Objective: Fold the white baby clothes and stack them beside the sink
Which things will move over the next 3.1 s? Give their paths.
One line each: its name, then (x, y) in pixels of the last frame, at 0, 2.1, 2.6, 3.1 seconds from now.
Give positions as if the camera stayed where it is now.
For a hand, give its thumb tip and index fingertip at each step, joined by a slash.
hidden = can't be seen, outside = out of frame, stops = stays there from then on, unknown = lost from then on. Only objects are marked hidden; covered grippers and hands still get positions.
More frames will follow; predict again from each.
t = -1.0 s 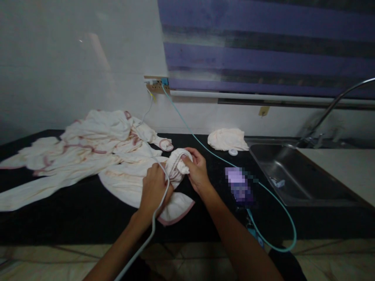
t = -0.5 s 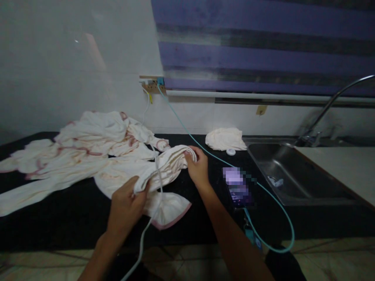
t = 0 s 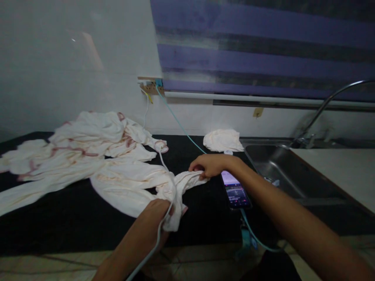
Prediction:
white baby pants with pink cuffs: (146, 187) (160, 194) (163, 186) (161, 192)
left hand: (168, 222)/(173, 218) (153, 217)/(157, 210) unknown
right hand: (201, 178)/(192, 177) (178, 223)/(184, 182) (192, 200)/(184, 185) (176, 214)/(179, 190)

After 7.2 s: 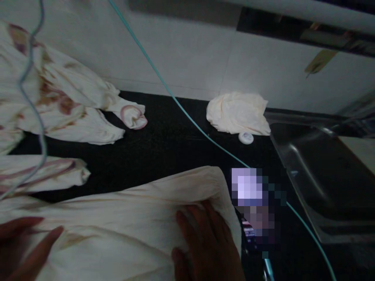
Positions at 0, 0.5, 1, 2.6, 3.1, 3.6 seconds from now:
white baby pants with pink cuffs: (123, 234) (72, 267) (107, 251) outside outside (58, 254)

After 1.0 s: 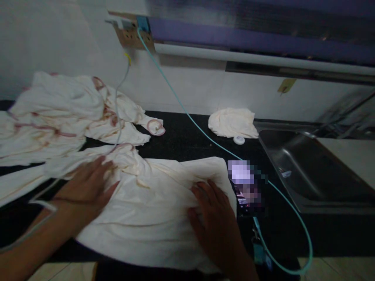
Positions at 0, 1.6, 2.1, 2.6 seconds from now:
white baby pants with pink cuffs: (144, 211) (101, 223) (102, 215) (114, 211)

